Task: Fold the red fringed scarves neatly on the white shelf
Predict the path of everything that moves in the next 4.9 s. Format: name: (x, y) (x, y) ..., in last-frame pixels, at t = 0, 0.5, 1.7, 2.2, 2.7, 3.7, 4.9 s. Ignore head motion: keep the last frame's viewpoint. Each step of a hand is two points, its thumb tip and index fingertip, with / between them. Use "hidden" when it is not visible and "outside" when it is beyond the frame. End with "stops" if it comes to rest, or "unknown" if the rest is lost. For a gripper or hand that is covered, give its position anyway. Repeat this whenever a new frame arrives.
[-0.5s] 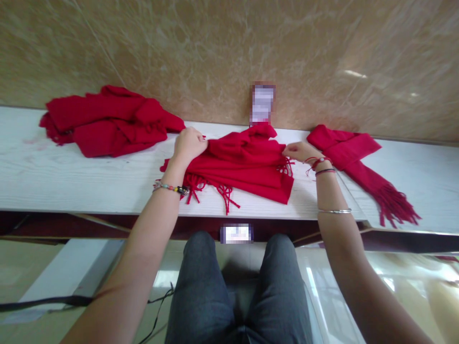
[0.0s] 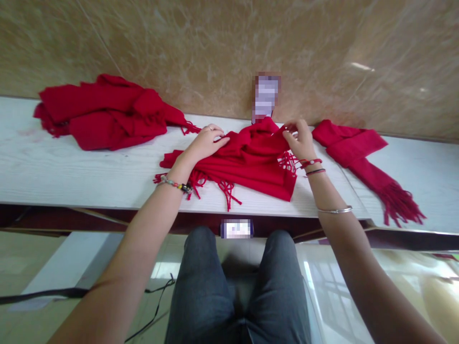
left hand: (225, 136)/(226, 138) (228, 138)/(228, 138) (208, 122)/(205, 134) (228, 137)/(231, 138) (230, 144)/(232, 145) (232, 149)/(234, 150) (208, 122)/(209, 124)
right hand: (280, 130)/(279, 128) (270, 144)/(273, 138) (285, 138)/(291, 142) (274, 142)/(274, 138) (272, 144)/(271, 138) (274, 141)/(274, 139) (285, 129)/(284, 132)

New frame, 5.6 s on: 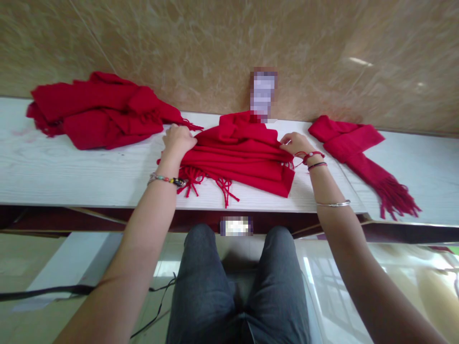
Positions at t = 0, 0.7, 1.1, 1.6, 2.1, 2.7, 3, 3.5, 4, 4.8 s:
left hand: (194, 139)/(195, 135) (215, 135)/(216, 137) (187, 111)/(187, 115) (200, 141)/(200, 141) (222, 137)/(222, 135) (218, 130)/(215, 131) (206, 112)/(204, 120) (206, 128)/(203, 133) (219, 137)/(220, 132) (227, 134)/(221, 137)
right hand: (281, 146)/(280, 145) (268, 145)/(266, 137) (285, 122)/(285, 124) (273, 143)/(276, 145) (269, 138)/(268, 136) (274, 131)/(274, 130) (283, 121)/(281, 118) (275, 132)/(278, 138) (262, 146)/(263, 143) (276, 127)/(275, 128)

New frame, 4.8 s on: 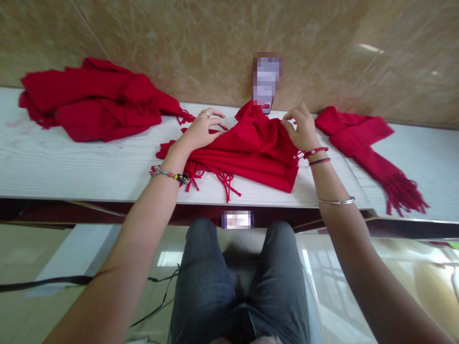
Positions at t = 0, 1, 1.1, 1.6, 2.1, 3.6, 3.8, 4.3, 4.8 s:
red fringed scarf: (242, 150) (244, 142) (243, 140) (243, 152) (242, 143) (241, 154) (240, 154) (242, 151) (241, 156)
left hand: (228, 126)/(222, 129) (213, 108)/(213, 108) (206, 102)/(203, 102) (225, 128)/(223, 128) (205, 109)/(202, 117) (204, 132)/(201, 134) (216, 122)/(216, 121) (215, 114)/(215, 116) (221, 123)/(212, 137)
right hand: (280, 118)/(279, 120) (305, 101)/(301, 109) (301, 105)/(296, 110) (273, 136)/(271, 134) (289, 115)/(287, 122) (277, 139)/(278, 143) (272, 133)/(269, 130) (281, 119)/(281, 124) (272, 145)/(280, 151)

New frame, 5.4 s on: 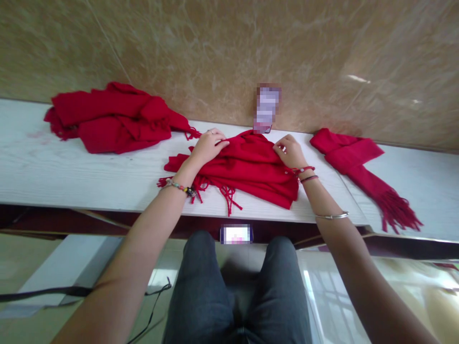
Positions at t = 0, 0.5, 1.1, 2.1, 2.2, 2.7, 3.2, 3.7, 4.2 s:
red fringed scarf: (242, 169) (243, 171) (244, 171) (245, 162) (244, 164) (243, 172) (246, 161) (245, 173) (244, 172)
left hand: (226, 143)/(226, 145) (216, 146)/(215, 149) (224, 146)/(225, 144) (208, 126)/(208, 131) (208, 130)/(207, 136) (223, 142)/(226, 138) (212, 121)/(209, 129) (224, 135)/(220, 147) (234, 150)/(232, 151)
right hand: (273, 147)/(272, 150) (269, 153)/(270, 155) (270, 154)/(264, 151) (287, 134)/(284, 135) (287, 138)/(285, 140) (274, 148)/(270, 143) (293, 128)/(289, 130) (264, 152)/(265, 153) (264, 146)/(264, 148)

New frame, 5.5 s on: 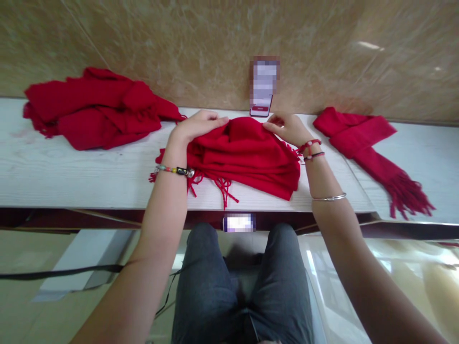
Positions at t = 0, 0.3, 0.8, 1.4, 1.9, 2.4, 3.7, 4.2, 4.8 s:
red fringed scarf: (242, 157) (241, 158) (246, 143) (240, 158) (243, 152) (241, 158) (243, 162) (246, 151) (247, 156)
right hand: (260, 128)/(264, 131) (253, 137)/(255, 139) (289, 101)/(291, 113) (256, 138)/(255, 138) (271, 124)/(270, 129) (254, 139)/(252, 141) (263, 128)/(256, 130) (286, 106)/(280, 108) (265, 135)/(271, 137)

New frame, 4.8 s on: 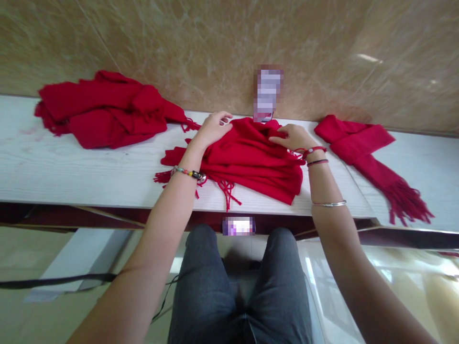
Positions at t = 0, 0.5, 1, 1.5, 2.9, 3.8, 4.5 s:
red fringed scarf: (250, 160) (251, 155) (249, 166) (250, 149) (249, 165) (250, 150) (248, 167)
left hand: (230, 129)/(235, 123) (236, 113)/(238, 121) (246, 146)/(253, 141) (205, 104)/(211, 101) unknown
right hand: (268, 139)/(273, 142) (273, 119)/(272, 116) (273, 149)/(273, 154) (301, 109)/(295, 113) (278, 145)/(272, 148) (294, 108)/(287, 110) (265, 138)/(265, 141)

